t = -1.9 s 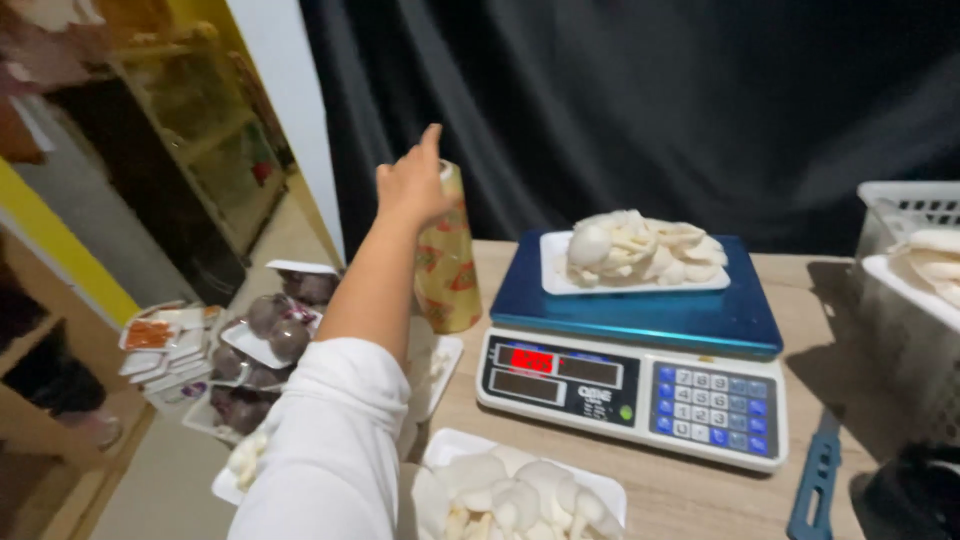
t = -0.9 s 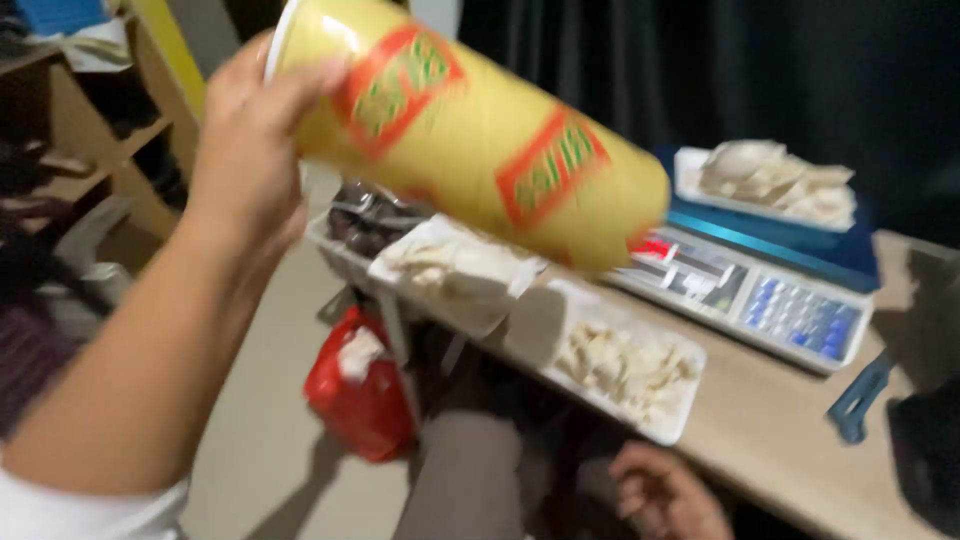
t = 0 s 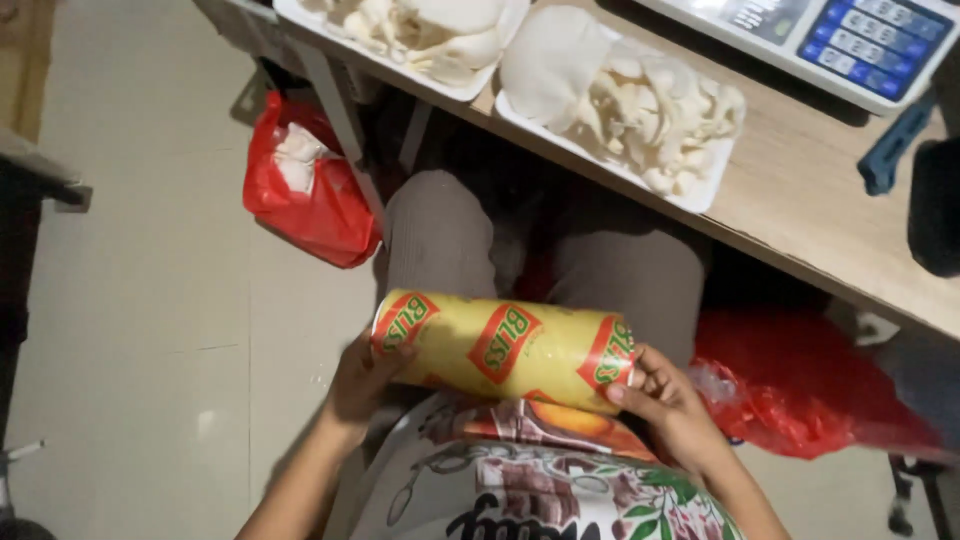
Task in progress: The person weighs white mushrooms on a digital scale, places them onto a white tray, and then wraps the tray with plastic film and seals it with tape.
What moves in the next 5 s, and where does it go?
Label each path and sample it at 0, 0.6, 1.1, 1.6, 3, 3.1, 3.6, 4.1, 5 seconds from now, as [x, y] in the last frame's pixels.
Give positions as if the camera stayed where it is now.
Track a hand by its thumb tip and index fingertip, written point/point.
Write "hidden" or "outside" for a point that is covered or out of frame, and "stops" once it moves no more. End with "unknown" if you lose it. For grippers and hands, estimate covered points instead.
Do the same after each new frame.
yellow roll of plastic film: [504, 348] [556, 358] [610, 377] [615, 374] [574, 367] [571, 365] stops
left hand: [414, 348]/[420, 334] [496, 370]/[505, 323] [571, 412]/[586, 353] [592, 404]/[587, 338] [559, 378]/[553, 345] [558, 378]/[546, 345] [556, 372]/[538, 324] [553, 368]/[538, 348] [548, 350]/[541, 336]
right hand: [607, 391]/[603, 359] [668, 393]/[666, 374] [738, 418]/[726, 398] [732, 415]/[705, 373] [631, 410]/[647, 374] [620, 412]/[646, 360] [601, 397]/[619, 356] [583, 393]/[602, 377] [549, 345]/[568, 345]

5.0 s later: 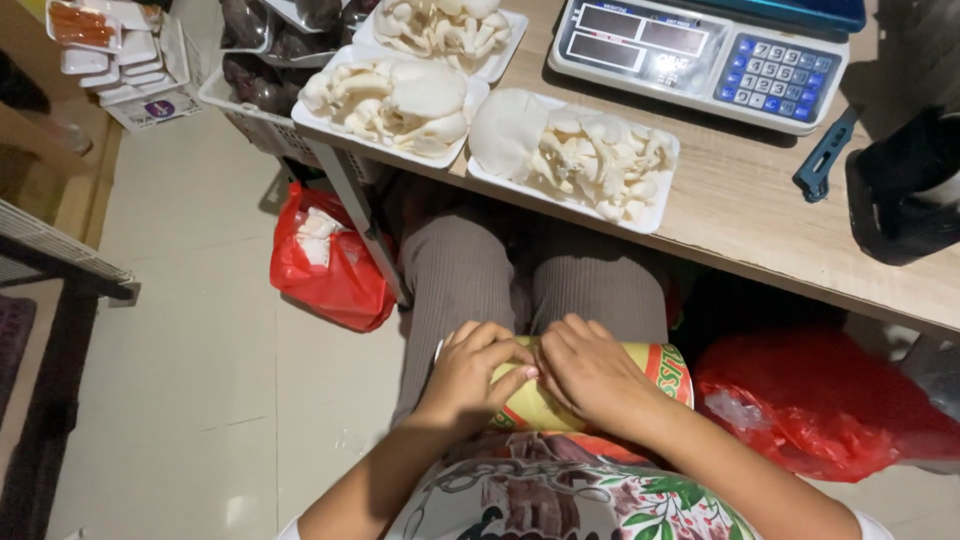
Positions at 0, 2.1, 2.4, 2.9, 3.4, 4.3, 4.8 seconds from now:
yellow roll of plastic film: [558, 384] [558, 395] [571, 358] [567, 359] [559, 363] [609, 372] [610, 363]
left hand: [534, 371]/[529, 361] [556, 371]/[577, 315] [534, 369]/[526, 311] [532, 374]/[521, 310] [532, 377]/[522, 313] [591, 379]/[563, 360] [603, 416]/[595, 345]
right hand: [535, 367]/[553, 366] [651, 343]/[636, 335] [690, 389]/[700, 387] [608, 359]/[603, 336] [614, 358]/[623, 358] [636, 376]/[650, 384] [634, 376]/[626, 373]

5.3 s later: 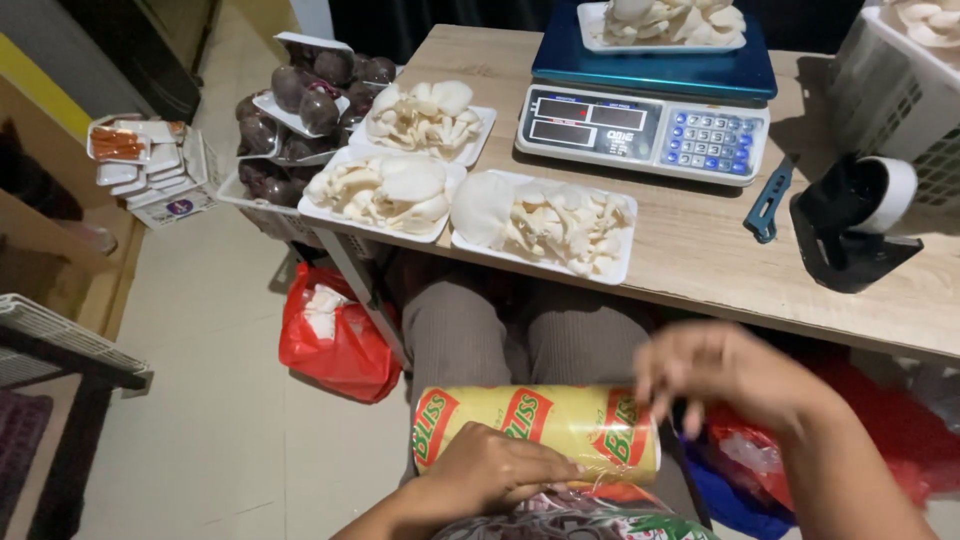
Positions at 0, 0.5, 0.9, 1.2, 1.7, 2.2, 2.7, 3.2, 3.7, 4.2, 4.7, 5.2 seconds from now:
yellow roll of plastic film: [535, 429] [534, 432] [528, 428] [531, 426] [525, 419] [412, 458] stops
white tray of mushrooms: [543, 225] [546, 225] [647, 261] [676, 273] [646, 294] [532, 335] [508, 346] [514, 358] [518, 396] [512, 399] [519, 396] [513, 352]
left hand: [553, 483]/[578, 474] [546, 478]/[576, 476] [540, 486]/[574, 479] [537, 484]/[575, 475] [542, 459]/[576, 458] [584, 448]/[614, 444] [604, 448]/[615, 431] [660, 386]/[565, 501] [549, 291]/[545, 285] [545, 284]/[557, 268] [546, 283]/[555, 268] [584, 435]/[556, 448]
right hand: [662, 376]/[644, 382] [625, 247]/[626, 247] [726, 306]/[732, 308] [755, 324]/[749, 309] [725, 357]/[742, 301] [633, 364]/[616, 303] [609, 373]/[581, 316] [618, 395]/[592, 330] [616, 405]/[597, 346] [617, 399]/[588, 333] [563, 303]/[559, 316] [562, 311]/[543, 319]

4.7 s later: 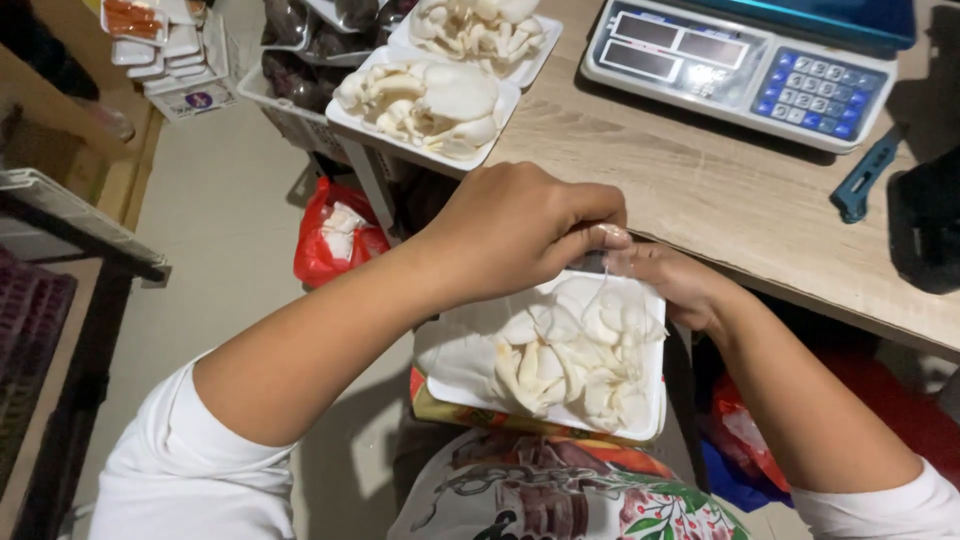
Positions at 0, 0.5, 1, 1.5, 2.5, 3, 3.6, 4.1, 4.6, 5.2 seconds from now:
white tray of mushrooms: [543, 353] [546, 307] [532, 356] stops
left hand: [608, 237]/[618, 220] [663, 436]/[632, 450] [590, 201]/[599, 192] [569, 222]/[562, 248] [574, 222]/[565, 250] [586, 235]/[570, 258] [530, 294]/[518, 278] [464, 292]/[469, 272] [467, 248]/[463, 255] [445, 274]/[452, 284]
right hand: [602, 259]/[595, 273] [601, 268]/[578, 274] [586, 279]/[572, 279] [592, 249]/[587, 235] [664, 217]/[662, 234] [644, 260]/[647, 289] [638, 248]/[630, 274] stops

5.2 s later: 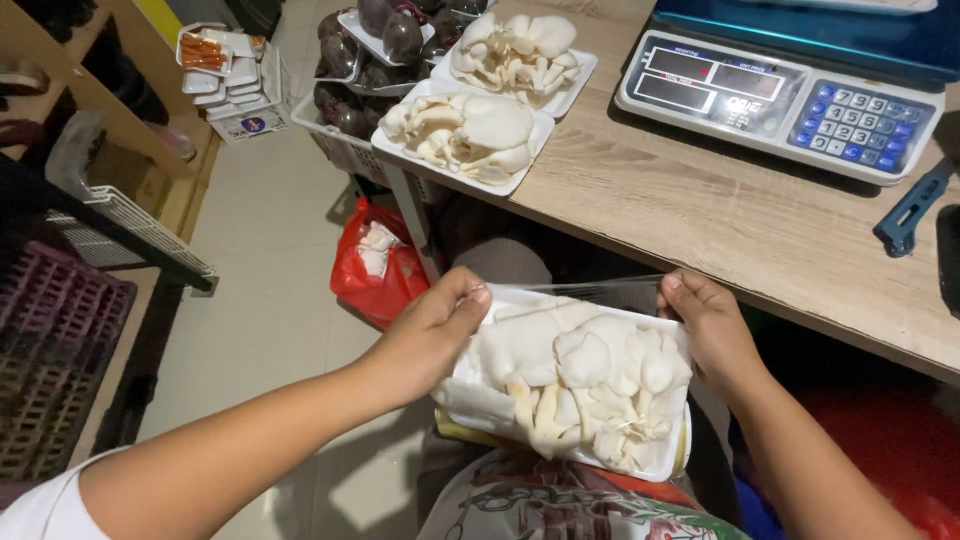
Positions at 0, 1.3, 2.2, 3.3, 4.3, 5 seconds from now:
yellow roll of plastic film: [453, 429] [453, 429] [453, 429] [688, 448] [592, 329] [579, 312]
white tray of mushrooms: [567, 381] [553, 406] [556, 431] [566, 419] [575, 429] [590, 413]
left hand: [480, 294]/[486, 305] [482, 317]/[473, 331] [473, 364]/[473, 374] [453, 341]/[516, 361] [488, 336]/[529, 379] [484, 335]/[534, 368]
right hand: [666, 277]/[657, 303] [635, 335]/[624, 340] [663, 378]/[632, 405] [689, 379]/[665, 364] [749, 305]/[703, 296] [670, 386]/[626, 390]

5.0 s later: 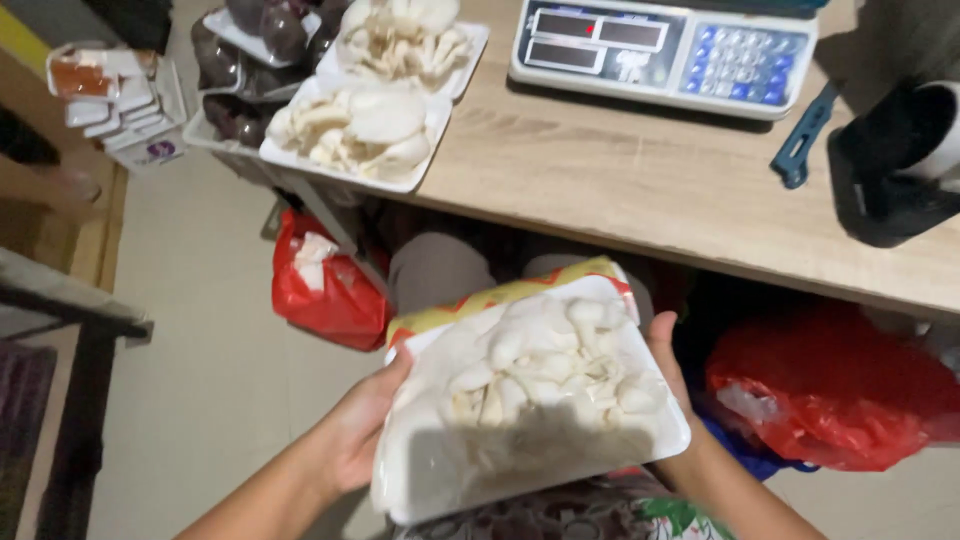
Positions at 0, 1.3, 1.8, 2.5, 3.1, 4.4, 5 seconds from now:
yellow roll of plastic film: [502, 300] [584, 247] [642, 163] [656, 149] stops
white tray of mushrooms: [528, 402] [612, 397] [645, 296] [646, 311] [652, 295] [607, 285] [605, 303]
blue utility knife: [804, 137] [804, 137] [804, 137] [804, 137] [804, 137] [809, 107] [755, 165]
left hand: [409, 343]/[471, 364] [473, 302]/[532, 331] [549, 213]/[580, 255] [550, 229]/[576, 269] [480, 196]/[506, 229] [539, 191]/[574, 181] [549, 207]/[580, 199]
right hand: [605, 357]/[570, 366] [713, 233]/[721, 264] [781, 124]/[762, 125] [818, 232]/[682, 238] [746, 198]/[683, 230] [790, 155]/[797, 141] [907, 180]/[820, 134]

